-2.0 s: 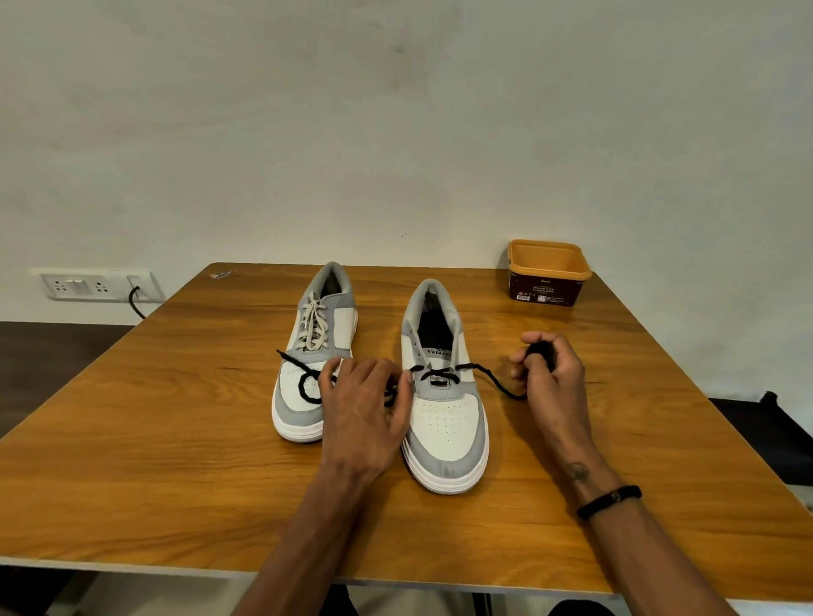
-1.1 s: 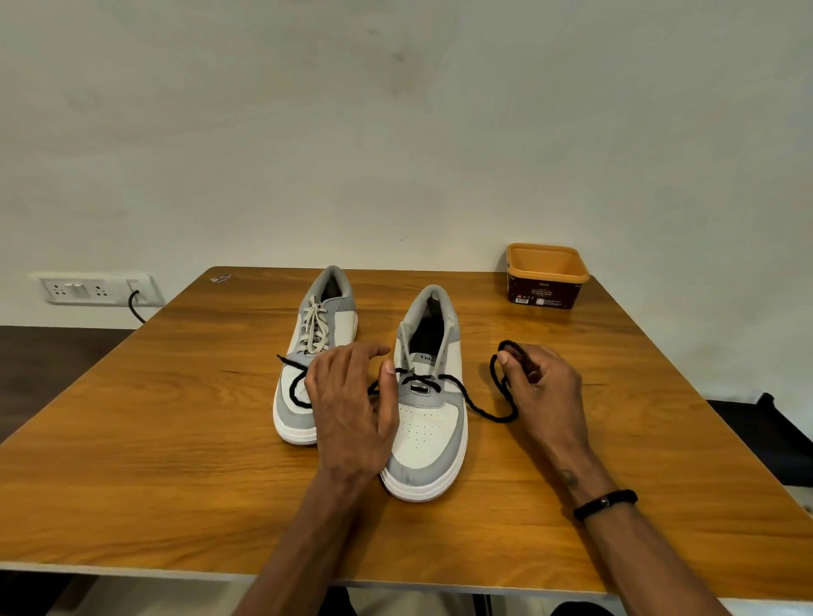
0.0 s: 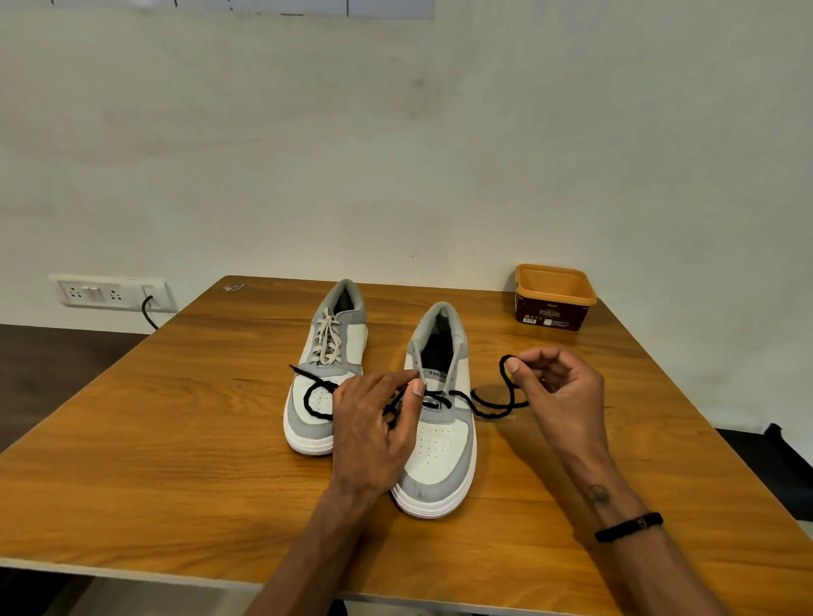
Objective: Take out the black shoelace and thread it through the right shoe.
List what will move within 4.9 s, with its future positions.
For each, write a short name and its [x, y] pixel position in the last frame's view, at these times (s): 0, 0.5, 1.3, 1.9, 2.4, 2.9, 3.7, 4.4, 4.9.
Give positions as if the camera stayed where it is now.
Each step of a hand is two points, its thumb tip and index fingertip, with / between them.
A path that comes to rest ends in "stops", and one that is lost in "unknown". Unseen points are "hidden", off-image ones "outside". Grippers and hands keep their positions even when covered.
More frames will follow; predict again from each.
black shoelace: [455, 394] [462, 395] [454, 394] [432, 398] [401, 405] [433, 399] [426, 395] [408, 388] [409, 384]
left hand: [413, 381]/[417, 377] [417, 382]/[419, 375] [416, 387]/[418, 380] [416, 385]/[416, 376] [415, 386]/[415, 374] [416, 383]/[418, 373] [405, 379]/[408, 366] [383, 352]/[381, 356] [210, 327]/[227, 321]
right hand: [513, 364]/[520, 356] [578, 396]/[578, 408] [491, 360]/[485, 343] [434, 367]/[432, 362] [427, 373]/[425, 374] [440, 371]/[435, 355] [424, 364]/[417, 372] [426, 384]/[440, 356] [430, 417]/[454, 359]

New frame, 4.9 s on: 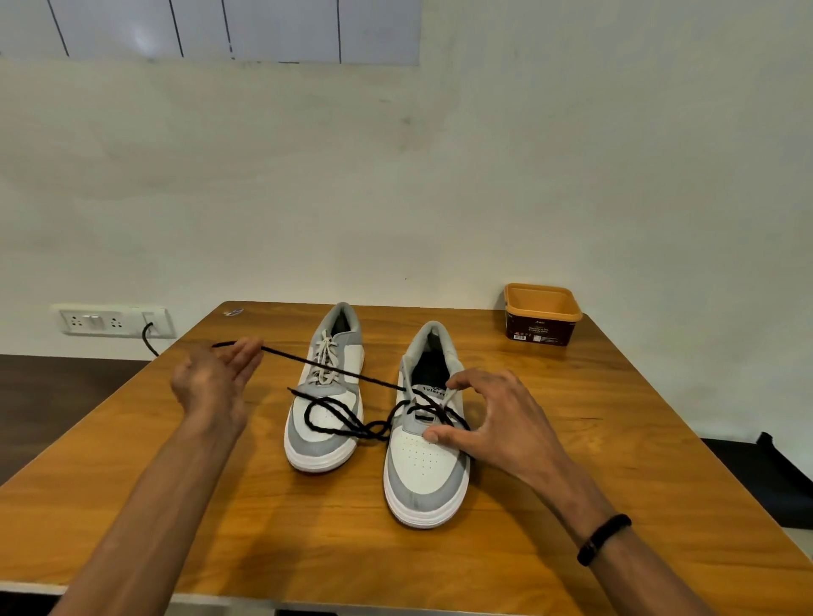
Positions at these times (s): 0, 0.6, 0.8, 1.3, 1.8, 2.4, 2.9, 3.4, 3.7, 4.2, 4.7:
black shoelace: [404, 401] [411, 406] [409, 402] [412, 405] [408, 403] [415, 409] [425, 422] [431, 408] [436, 423] [413, 397] [437, 410]
left hand: [214, 352]/[230, 345] [392, 379]/[393, 374] [322, 355]/[320, 353] [387, 396]/[392, 376] [358, 382]/[358, 381] [399, 410]/[402, 410] [418, 348]/[439, 322] [396, 388]/[387, 385] [454, 384]/[456, 360] [367, 384]/[367, 372] [433, 404]/[439, 390]
right hand: [424, 432]/[446, 376] [423, 438]/[447, 376] [423, 436]/[447, 377] [424, 438]/[447, 376] [423, 439]/[444, 379] [427, 445]/[445, 381] [438, 373]/[440, 366] [520, 351]/[515, 344] [472, 371]/[469, 362] [494, 392]/[491, 384] [448, 406]/[454, 393]

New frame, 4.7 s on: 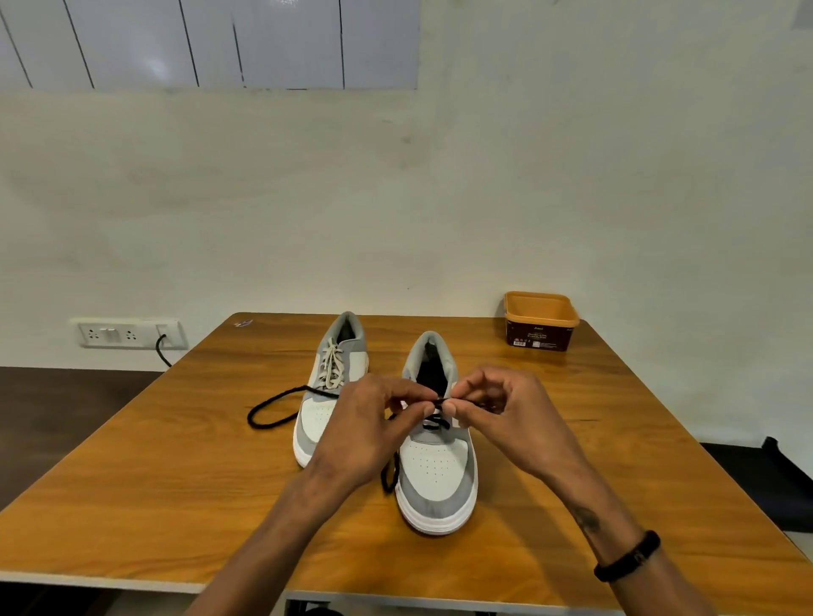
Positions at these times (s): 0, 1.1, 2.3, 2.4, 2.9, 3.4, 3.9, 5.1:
left hand: [433, 403]/[438, 390] [431, 384]/[432, 380] [442, 405]/[443, 396] [440, 408]/[443, 394] [438, 408]/[431, 389] [435, 409]/[429, 391] [431, 409]/[421, 378] [394, 410]/[394, 409]
right hand: [446, 405]/[452, 393] [450, 412]/[457, 398] [455, 402]/[452, 401] [456, 402]/[453, 401] [481, 384]/[476, 386] [478, 391]/[471, 394] [541, 362]/[536, 362] [502, 394]/[502, 379]

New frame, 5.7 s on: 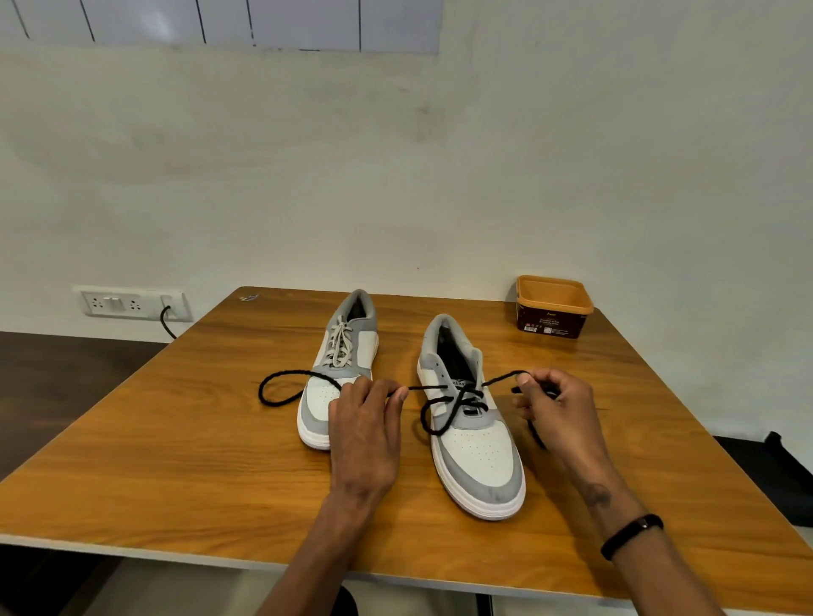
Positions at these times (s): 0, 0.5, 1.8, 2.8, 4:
black shoelace: [459, 395] [437, 389] [432, 396] [429, 392] [426, 398]
white and grey sneaker with black lace: [466, 419] [466, 419] [431, 419] stops
left hand: [398, 391]/[396, 391] [363, 383]/[365, 387] [411, 400]/[407, 396] [428, 403]/[414, 373] [373, 389]/[373, 374]
right hand: [528, 374]/[523, 375] [562, 386]/[556, 377] [483, 355]/[482, 347] [446, 370]/[439, 363] [504, 417]/[503, 415]

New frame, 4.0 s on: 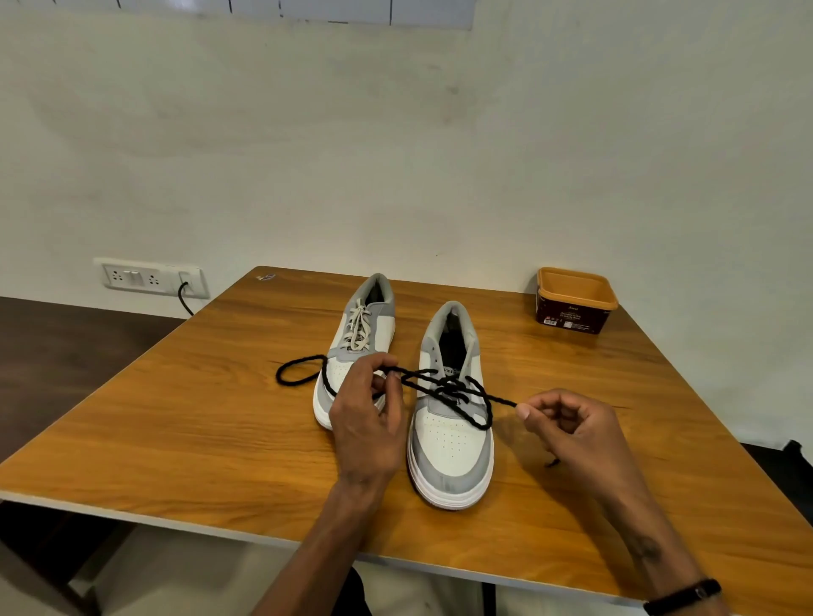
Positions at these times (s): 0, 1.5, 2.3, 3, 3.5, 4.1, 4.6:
black shoelace: [446, 386] [426, 366] [456, 328] [456, 333] [454, 335] [453, 334] [453, 323]
white and grey sneaker with black lace: [450, 409] [458, 402] [459, 356] stops
left hand: [392, 374]/[393, 359] [442, 356]/[432, 352] [444, 315]/[444, 313] [445, 316]/[444, 316] [442, 317]/[443, 315] [439, 314]/[440, 309] [403, 294]/[409, 295]
right hand: [525, 409]/[525, 407] [452, 335]/[448, 321] [458, 315]/[457, 299] [461, 316]/[460, 308] [461, 318]/[460, 313] [459, 316]/[455, 312] [457, 326]/[476, 316]

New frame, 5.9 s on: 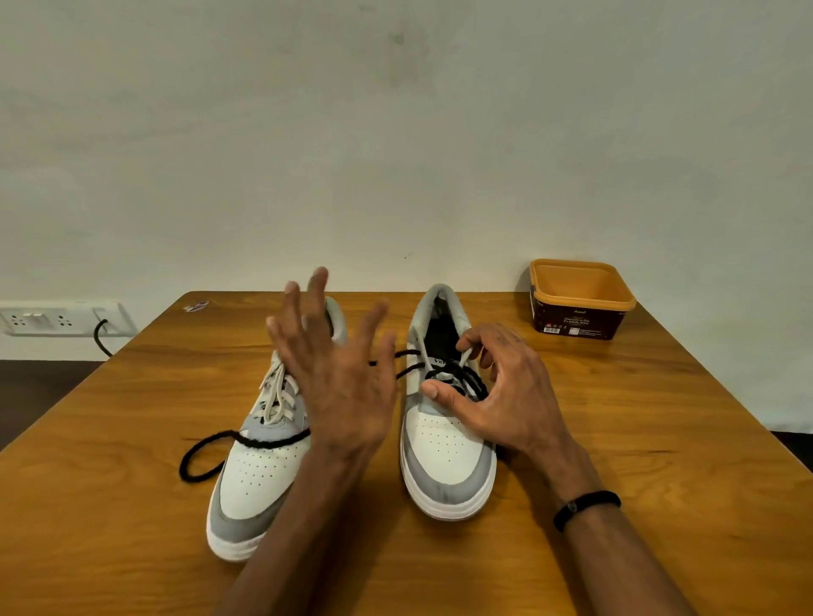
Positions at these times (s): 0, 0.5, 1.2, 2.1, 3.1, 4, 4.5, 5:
black shoelace: [434, 368] [424, 364] [431, 372] [437, 380] [500, 523] [483, 497] [466, 513] [422, 530]
white and grey sneaker with black lace: [445, 406] [446, 406] [445, 406] [447, 414] [498, 605] [498, 605] [498, 605] [459, 508]
white and grey sneaker with white lace: [268, 429] [255, 432] [250, 430] [256, 430] [239, 470] stops
left hand: [392, 333]/[388, 305] [322, 312]/[315, 313] [322, 319]/[315, 317] [401, 351]/[389, 361] [440, 419]/[450, 398] [473, 509]/[455, 413] [464, 455]/[468, 429] [436, 397]/[428, 389]
right hand: [429, 382]/[460, 351] [436, 374]/[461, 351] [467, 352]/[463, 350] [479, 344]/[469, 361] [614, 491]/[597, 449] [541, 455]/[517, 436] [493, 463]/[486, 443] [476, 473]/[472, 450]

